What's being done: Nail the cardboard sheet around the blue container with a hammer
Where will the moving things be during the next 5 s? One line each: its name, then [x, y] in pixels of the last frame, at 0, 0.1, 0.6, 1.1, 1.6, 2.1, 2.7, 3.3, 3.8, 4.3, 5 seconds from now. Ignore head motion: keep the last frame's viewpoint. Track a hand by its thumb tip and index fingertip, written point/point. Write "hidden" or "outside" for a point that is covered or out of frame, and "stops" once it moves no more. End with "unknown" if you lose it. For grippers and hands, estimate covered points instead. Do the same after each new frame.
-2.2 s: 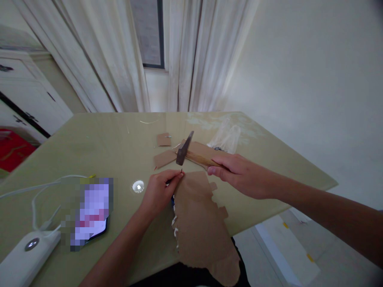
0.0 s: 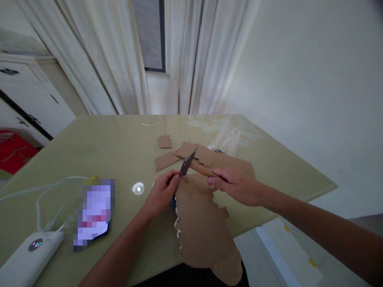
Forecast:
wooden-handled hammer: [211, 173] [210, 177] [210, 177] [226, 170] [239, 176] [238, 178] [233, 180] stops
long cardboard scraps: [215, 161] [215, 161] [215, 161] [215, 161] [215, 161] [215, 161] [212, 157] [210, 154] [205, 127] [174, 135] [141, 144]
large cardboard sheet on blue container: [204, 226] [204, 226] [205, 226] [205, 225] [202, 223] [201, 222] [201, 222] [202, 222] [201, 220] [197, 215] [203, 223]
right hand: [208, 179]/[218, 187] [207, 182]/[217, 189] [206, 182]/[216, 189] [220, 169]/[219, 171] [232, 178]/[229, 176] [229, 183]/[230, 184] [198, 166]/[197, 144] [196, 153]/[195, 136] [203, 99]/[203, 99] unknown

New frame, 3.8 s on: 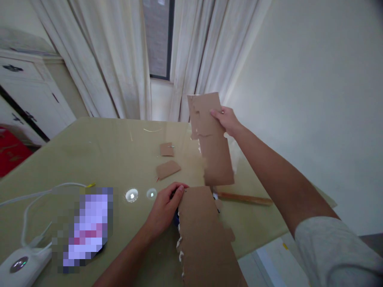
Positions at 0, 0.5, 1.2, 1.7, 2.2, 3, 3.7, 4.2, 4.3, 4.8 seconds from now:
wooden-handled hammer: [239, 198] [239, 198] [239, 197] [245, 203] [245, 188] [234, 199] [231, 182] [226, 188] stops
long cardboard scraps: [212, 139] [180, 144] [143, 151] stops
large cardboard sheet on blue container: [206, 240] [202, 234] [209, 243] [207, 245] [209, 247] [209, 249] [207, 250] [207, 248] [207, 247] [207, 243]
left hand: [184, 186]/[189, 189] [183, 185]/[189, 186] [184, 185]/[188, 190] [184, 186]/[188, 189] [183, 187]/[188, 190] [183, 188]/[184, 198] [182, 188]/[188, 189] stops

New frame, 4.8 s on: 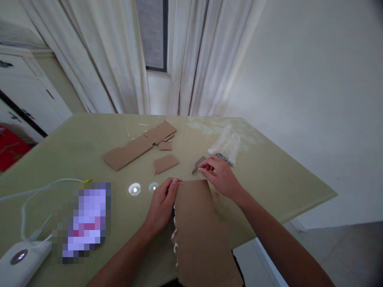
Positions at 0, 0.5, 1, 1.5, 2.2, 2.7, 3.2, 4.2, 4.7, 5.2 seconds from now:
left hand: [177, 179]/[183, 184] [179, 180]/[183, 187] [179, 181]/[184, 186] [178, 180]/[184, 186] [178, 181]/[184, 185] [179, 180]/[184, 186] [179, 181]/[184, 186] [189, 189]/[187, 180] stops
right hand: [200, 168]/[199, 169] [184, 185]/[184, 186] [185, 185]/[189, 186] [185, 185]/[183, 185] [186, 185]/[185, 186] [183, 188]/[183, 185] [188, 186]/[186, 185] [193, 169]/[195, 170] [197, 166]/[198, 167] [190, 176]/[190, 175]

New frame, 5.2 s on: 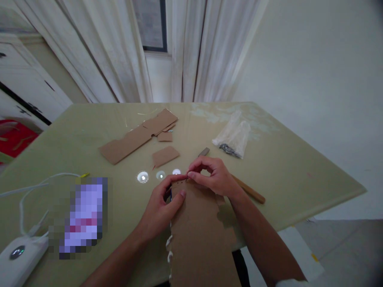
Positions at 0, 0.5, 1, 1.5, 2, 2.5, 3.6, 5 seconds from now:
wooden-handled hammer: [230, 175] [230, 175] [230, 175] [230, 175] [230, 175] [230, 175] [230, 175] [231, 166]
large cardboard sheet on blue container: [200, 234] [201, 234] [204, 234] [203, 234] [203, 234] [203, 234] [203, 238] [203, 246]
right hand: [188, 175]/[188, 173] [192, 168]/[194, 165] [186, 176]/[186, 175] [186, 176]/[185, 175] [186, 176]/[186, 176] [186, 177]/[186, 176] [187, 180]/[187, 179] [227, 166]/[226, 176]

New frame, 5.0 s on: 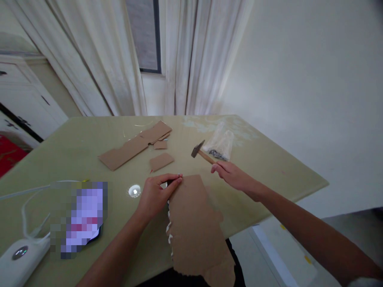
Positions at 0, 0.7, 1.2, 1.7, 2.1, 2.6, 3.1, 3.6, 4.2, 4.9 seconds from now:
wooden-handled hammer: [217, 164] [206, 171] stops
right hand: [213, 163]/[213, 173] [209, 173]/[214, 189] [208, 175]/[214, 190] [209, 174]/[213, 189] [209, 174]/[214, 190] [210, 174]/[215, 189] [208, 177]/[215, 191] [209, 173]/[214, 188] stops

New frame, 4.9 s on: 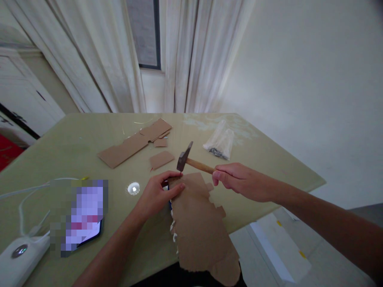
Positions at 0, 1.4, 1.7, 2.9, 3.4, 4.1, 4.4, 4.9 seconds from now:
wooden-handled hammer: [211, 171] [212, 170] [211, 171] [209, 171] [208, 177] [208, 178] [207, 178] [210, 176]
left hand: [184, 184]/[183, 177] [181, 181]/[173, 179] [181, 181]/[175, 178] stops
right hand: [212, 172]/[217, 188] [214, 173]/[217, 187] [211, 173]/[216, 187] [210, 173]/[215, 188] [207, 178]/[212, 193] [207, 179]/[212, 193] [207, 180]/[212, 194] [209, 178]/[211, 191]

